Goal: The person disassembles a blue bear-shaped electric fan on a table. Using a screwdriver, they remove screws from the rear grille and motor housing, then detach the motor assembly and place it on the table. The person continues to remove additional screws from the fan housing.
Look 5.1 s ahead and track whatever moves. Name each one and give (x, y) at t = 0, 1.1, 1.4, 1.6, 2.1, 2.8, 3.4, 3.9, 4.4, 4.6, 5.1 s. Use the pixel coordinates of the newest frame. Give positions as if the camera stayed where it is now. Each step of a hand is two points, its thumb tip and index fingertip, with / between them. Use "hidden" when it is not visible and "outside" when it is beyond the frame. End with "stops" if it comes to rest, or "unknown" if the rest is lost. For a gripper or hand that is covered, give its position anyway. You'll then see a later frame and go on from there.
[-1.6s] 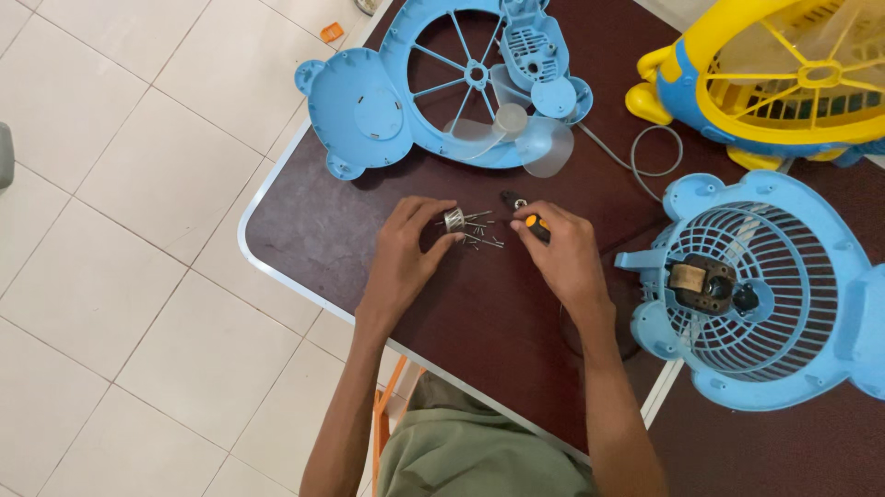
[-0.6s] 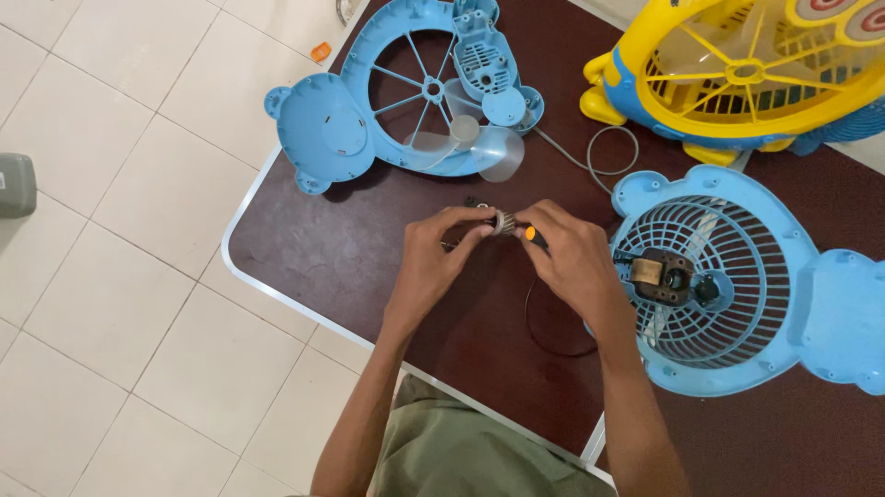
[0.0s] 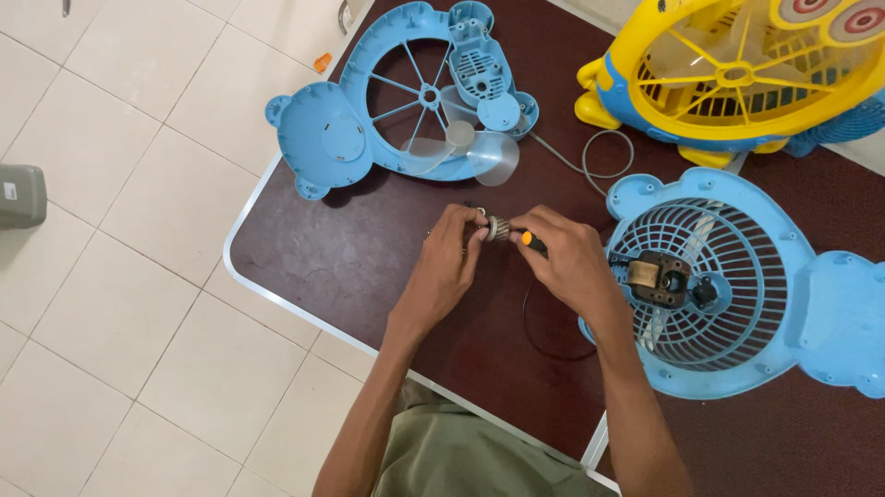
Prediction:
black and orange screwdriver: (534, 243) (550, 242) stops

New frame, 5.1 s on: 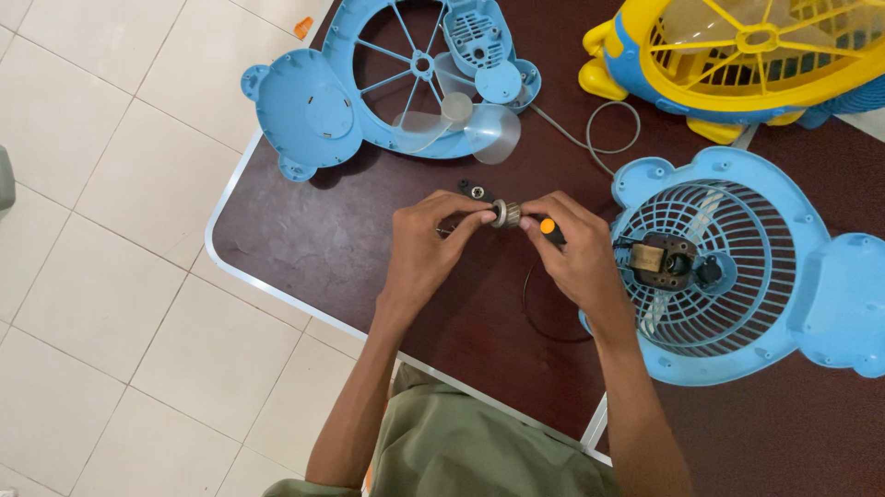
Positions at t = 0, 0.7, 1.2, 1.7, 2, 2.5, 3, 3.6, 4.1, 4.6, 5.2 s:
black and orange screwdriver: (552, 231) (548, 236) (555, 230) (546, 232) (551, 229) (551, 228) (548, 223) (470, 233) (448, 244) (466, 228) (664, 237)
metal motor rotor with shaft: (506, 214) (504, 216) (511, 218) (504, 224) (508, 221) (508, 221) (508, 216) (429, 224) (411, 233) (410, 226) (437, 196)
small black shaft spacer: hidden (490, 216) (475, 204) (472, 204) (467, 209) (465, 209) (465, 209) hidden hidden hidden hidden
left hand: (488, 215)/(487, 202) (484, 214)/(485, 203) (474, 206)/(473, 197) (471, 208)/(466, 195) (466, 207)/(466, 197) (459, 202)/(460, 191) (459, 217)/(457, 193) (426, 238)/(419, 208) (404, 245)/(405, 219) (424, 225)/(421, 211) (583, 236)/(595, 219)
right hand: (519, 220)/(520, 210) (517, 226)/(519, 214) (527, 219)/(528, 211) (525, 229)/(520, 212) (527, 224)/(523, 208) (529, 222)/(524, 210) (527, 219)/(523, 204) (445, 230)/(439, 210) (425, 243)/(427, 232) (439, 225)/(439, 208) (666, 212)/(661, 177)

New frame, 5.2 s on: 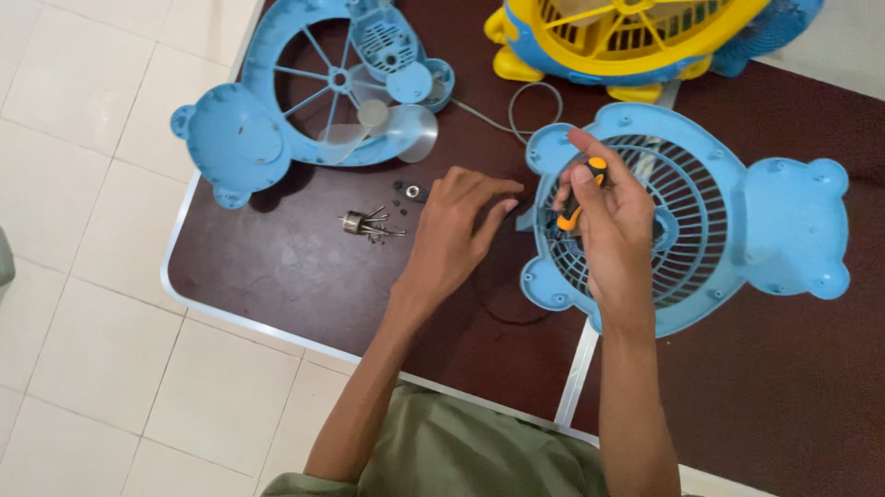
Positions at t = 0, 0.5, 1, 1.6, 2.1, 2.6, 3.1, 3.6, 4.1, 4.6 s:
black and orange screwdriver: (582, 193) (700, 211) (703, 212) (700, 226) (684, 227) (677, 227) (675, 227) (673, 229) (705, 231) (698, 235)
black oval bearing bracket: hidden hidden hidden hidden (635, 215) (632, 219) (634, 217) (639, 221) (672, 213) (663, 214)
motor stator with copper coil: (567, 217) (641, 227) (630, 223) (627, 224) (640, 219) (635, 220) (632, 218) (630, 219) (631, 231) (629, 235)
left hand: (510, 207)/(517, 188) (619, 253)/(637, 191) (602, 247)/(615, 204) (596, 257)/(610, 204) (628, 248)/(634, 182) (625, 251)/(628, 186) (626, 252)/(631, 188) (625, 252)/(632, 188) (610, 262)/(622, 203) (597, 254)/(613, 219)
right hand: (575, 169)/(569, 136) (699, 195)/(703, 175) (699, 198)/(706, 187) (715, 197)/(705, 180) (661, 207)/(649, 196) (654, 212)/(646, 204) (653, 208)/(643, 205) (655, 211)/(644, 207) (685, 206)/(680, 204) (674, 209)/(668, 206)

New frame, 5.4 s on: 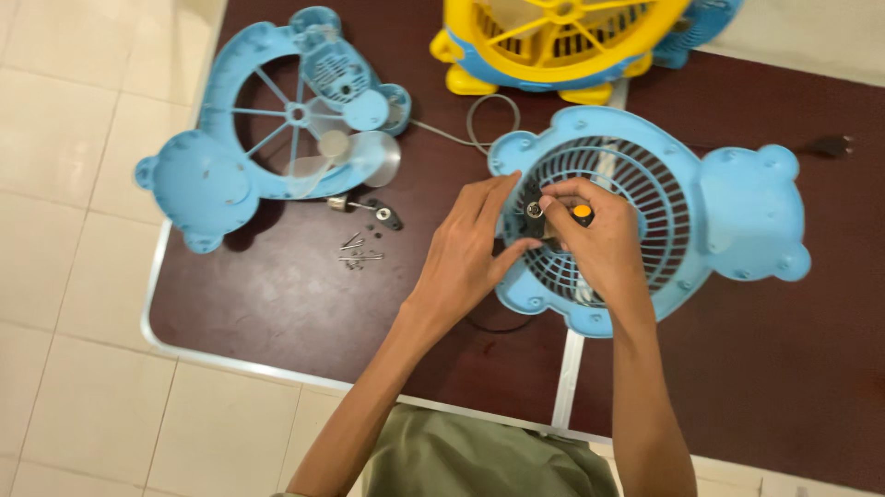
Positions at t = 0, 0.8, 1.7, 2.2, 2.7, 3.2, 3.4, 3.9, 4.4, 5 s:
black and orange screwdriver: (582, 215) (352, 249) (349, 250) (406, 222) (569, 201) (630, 214) (655, 219) (662, 216) (653, 215) (641, 210)
black oval bearing bracket: (534, 211) (326, 259) (306, 246) stops
motor stator with copper coil: (534, 228) (534, 228) (534, 228) (534, 228) (534, 228) (566, 227) (568, 234) (569, 239) (565, 247) hidden
left hand: (533, 247)/(514, 175) (341, 284)/(302, 241) (306, 261)/(279, 234) (344, 241)/(326, 213) (469, 216)/(467, 186) (564, 239)/(570, 207) (571, 262)/(585, 206) (571, 264)/(585, 206) (564, 272)/(581, 218) (570, 273)/(574, 221)
right hand: (543, 200)/(541, 194) (331, 253)/(328, 240) (328, 254)/(321, 238) (368, 221)/(369, 194) (548, 204)/(553, 150) (608, 212)/(617, 204) (633, 213)/(647, 206) (644, 209)/(653, 205) (634, 211)/(655, 169) (629, 206)/(634, 198)

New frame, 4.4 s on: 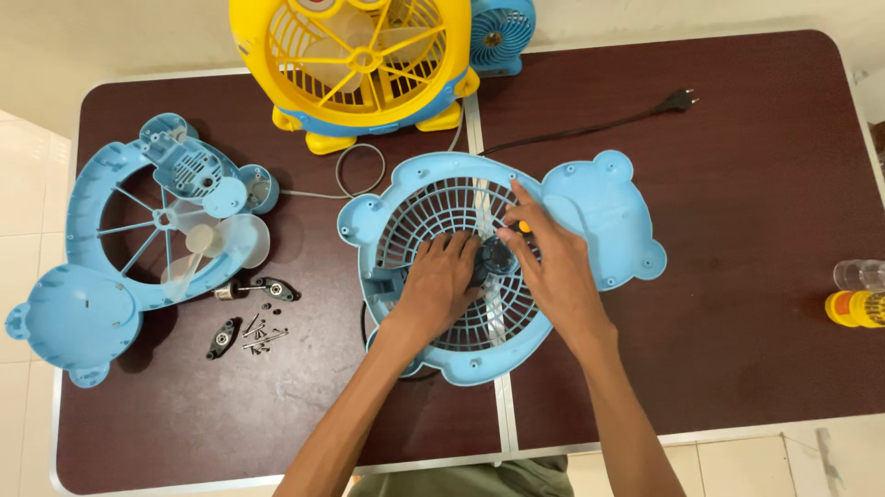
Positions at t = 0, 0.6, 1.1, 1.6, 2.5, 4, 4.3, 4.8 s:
black and orange screwdriver: (520, 231) (510, 227) (508, 226) (508, 225) (512, 225) (496, 240) stops
left hand: (478, 295)/(477, 240) (484, 294)/(474, 243) (484, 298)/(475, 239) (485, 296)/(475, 239) (485, 295)/(478, 241) (503, 249)/(493, 231) (508, 248)/(498, 223) (505, 251)/(509, 227)
right hand: (501, 232)/(511, 187) (496, 228)/(504, 217) (494, 223)/(501, 210) (494, 220)/(501, 207) (492, 226)/(503, 213) (495, 251)/(497, 226) (501, 251)/(502, 214) (496, 259)/(514, 196)

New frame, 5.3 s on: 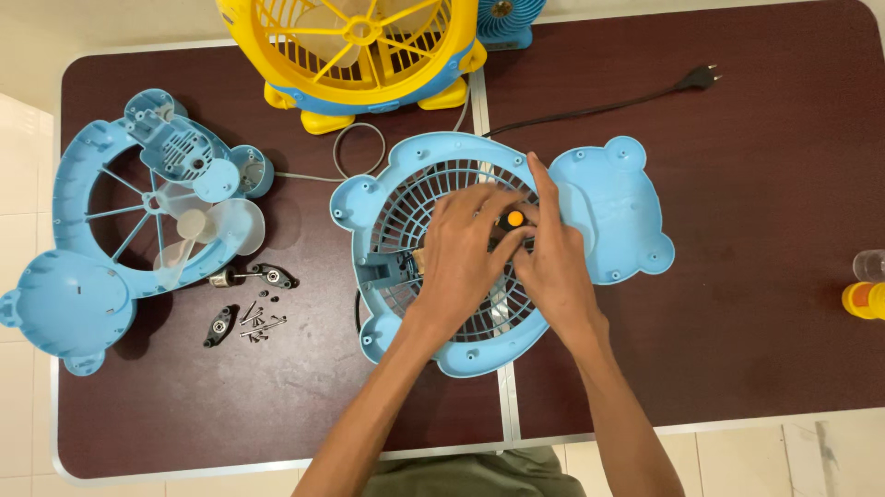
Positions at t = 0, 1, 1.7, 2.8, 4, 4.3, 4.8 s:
black and orange screwdriver: (513, 220) (522, 219) (512, 212) (521, 220) (523, 213) (525, 205) (517, 216)
right hand: (517, 238)/(535, 152) (514, 233)/(516, 203) (511, 231)/(529, 175) (522, 240)/(527, 178) (520, 229)/(536, 169) (526, 223)/(539, 166) (519, 234)/(526, 177)

